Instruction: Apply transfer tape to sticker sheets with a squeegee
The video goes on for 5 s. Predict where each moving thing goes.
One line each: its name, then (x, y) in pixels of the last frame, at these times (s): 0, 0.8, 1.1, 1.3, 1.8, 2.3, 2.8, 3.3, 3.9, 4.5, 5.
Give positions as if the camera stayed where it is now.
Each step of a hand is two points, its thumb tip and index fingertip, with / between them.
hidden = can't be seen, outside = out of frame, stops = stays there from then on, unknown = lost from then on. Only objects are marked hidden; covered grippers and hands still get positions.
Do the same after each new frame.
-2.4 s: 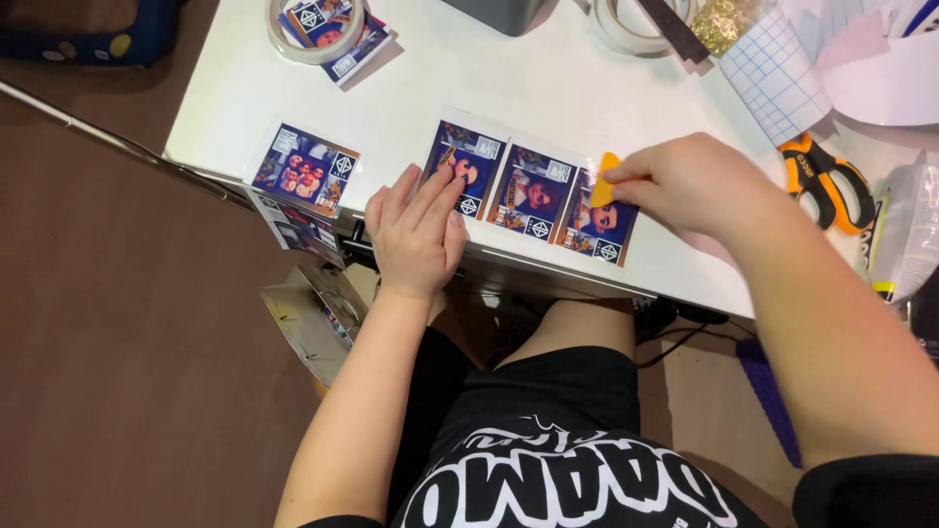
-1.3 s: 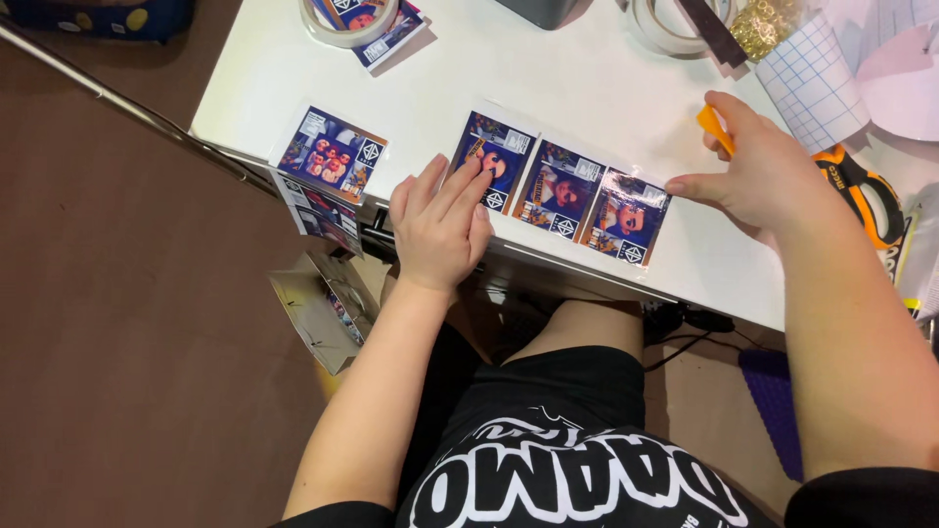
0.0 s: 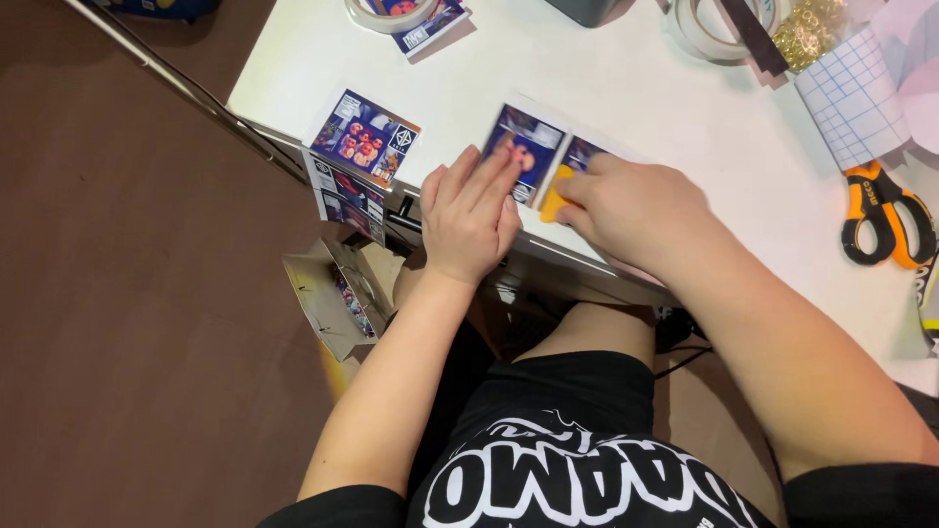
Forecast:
orange plastic squeegee: (558, 195) (576, 202) (677, 241) (602, 186) (681, 206) (602, 201) (568, 204) (581, 171) (618, 186) (722, 171) (714, 204)
left hand: (509, 197)/(518, 165) (506, 197)/(511, 161) (506, 197)/(513, 159) (505, 197)/(513, 161) (505, 196)/(512, 159) (509, 199)/(510, 156) (567, 259)/(579, 228) stops
right hand: (566, 214)/(567, 202) (582, 214)/(576, 203) (675, 244)/(668, 235) (622, 192)/(607, 181) (695, 214)/(686, 202) (624, 199)/(604, 180) (562, 196)/(575, 176) (568, 159)/(598, 139) (604, 179)/(645, 176) (694, 162)/(742, 183) (697, 192)/(747, 203)

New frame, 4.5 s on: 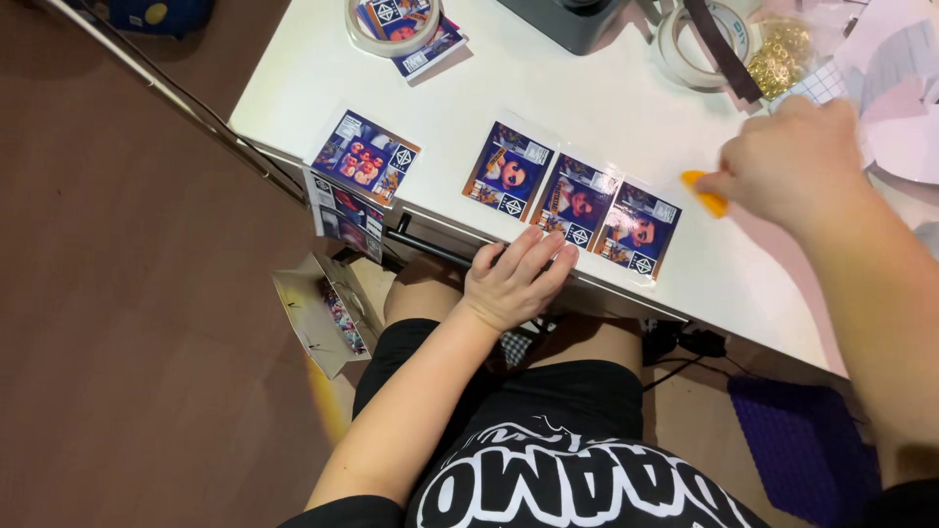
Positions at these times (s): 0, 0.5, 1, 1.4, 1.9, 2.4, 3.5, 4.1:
orange plastic squeegee: (706, 191) (699, 221) (640, 202) (600, 236) (649, 222) (538, 203) (563, 202) (579, 185)
left hand: (560, 269)/(571, 251) (566, 270)/(572, 251) (566, 272)/(574, 252) (562, 277)/(579, 255) (629, 312)/(647, 278) (639, 288)/(637, 274) (632, 292)/(636, 277) (632, 296)/(646, 268)
right hand: (679, 183)/(724, 203) (683, 211)/(729, 221) (668, 185)/(655, 177) (638, 238)/(610, 232) (670, 246)/(659, 212) (557, 220)/(552, 209) (587, 217)/(572, 203) (594, 196)/(586, 185)

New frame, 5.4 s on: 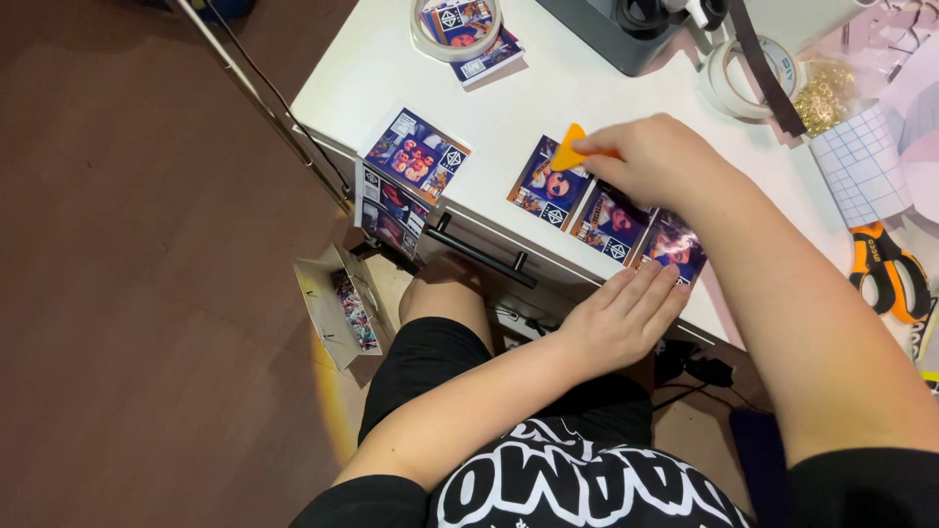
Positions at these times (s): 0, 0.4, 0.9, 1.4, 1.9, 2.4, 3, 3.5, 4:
orange plastic squeegee: (571, 150) (719, 233) (716, 255) (528, 188) (628, 250) (713, 302) (726, 301) (721, 271) (557, 181)
left hand: (665, 315)/(687, 285) (679, 311)/(666, 236) (715, 442)/(746, 370) (584, 311)/(597, 286) (566, 242)/(555, 178) (549, 233)/(558, 188) stops
right hand: (592, 165)/(586, 154) (737, 251)/(721, 237) (721, 276)/(715, 245) (553, 204)/(533, 195) (653, 267)/(630, 254) (736, 314)/(714, 302) (750, 304)/(721, 297) (749, 284)/(723, 280) (574, 198)/(560, 192)

